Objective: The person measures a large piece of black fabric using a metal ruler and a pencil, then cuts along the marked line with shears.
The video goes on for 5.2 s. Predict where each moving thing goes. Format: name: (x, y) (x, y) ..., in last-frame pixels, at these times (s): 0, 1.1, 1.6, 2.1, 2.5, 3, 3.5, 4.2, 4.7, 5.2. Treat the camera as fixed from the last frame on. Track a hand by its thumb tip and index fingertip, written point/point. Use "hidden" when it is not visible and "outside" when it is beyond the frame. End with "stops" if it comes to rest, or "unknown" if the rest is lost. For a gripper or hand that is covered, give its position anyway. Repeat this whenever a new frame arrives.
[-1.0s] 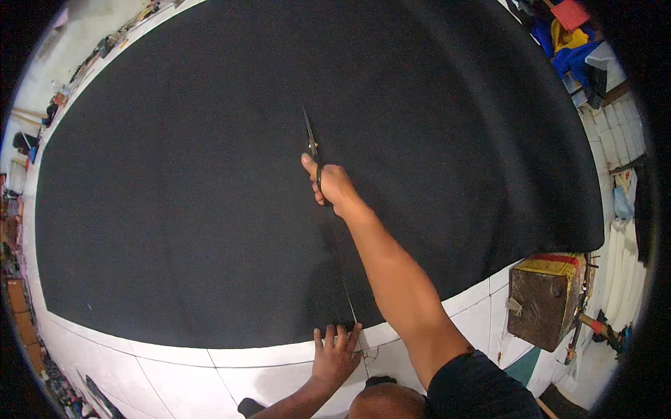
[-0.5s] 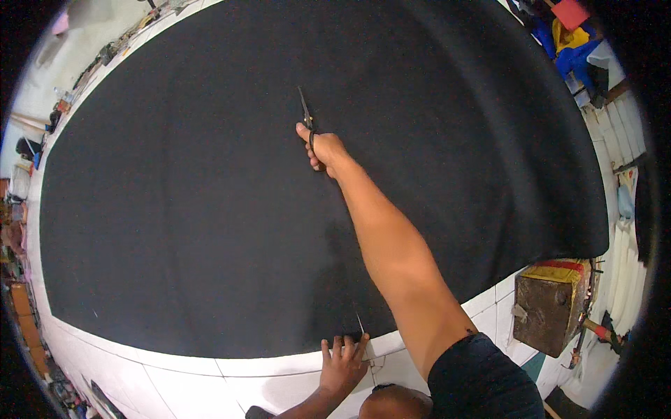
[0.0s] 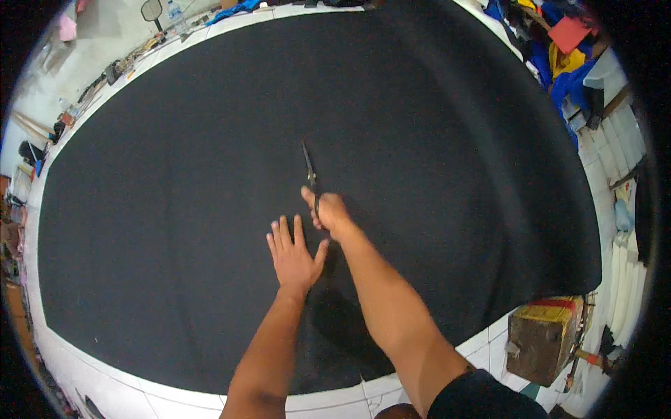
black-handled shears: (312, 179) (306, 128) (298, 92) (295, 95) (300, 93) (295, 65) (290, 47) (285, 34) (282, 29) (329, 49)
left hand: (326, 247)/(299, 222) (336, 269)/(309, 245) (339, 273)/(312, 252) (266, 117)/(253, 110) (274, 110)/(258, 100) (278, 114)/(261, 104) (278, 116)/(261, 108) (280, 123)/(262, 113) (281, 124)/(263, 116) (282, 111)/(264, 103)
right hand: (305, 188)/(313, 209) (300, 139)/(308, 161) (289, 99)/(299, 114) (288, 102)/(297, 118) (294, 106)/(304, 119) (289, 72)/(297, 84) (283, 52)/(291, 62) (278, 34)/(284, 43) (274, 30)/(280, 37) (318, 62)/(324, 66)

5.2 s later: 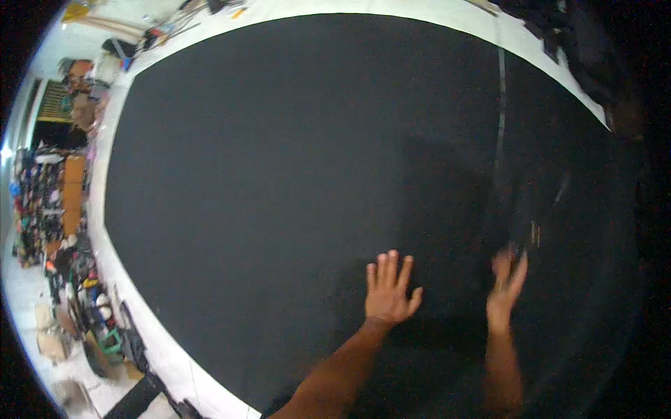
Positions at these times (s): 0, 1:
black-handled shears: (536, 235) outside
left hand: (417, 289)/(405, 257) outside/(317, 418)
right hand: (504, 260)/(511, 246) outside

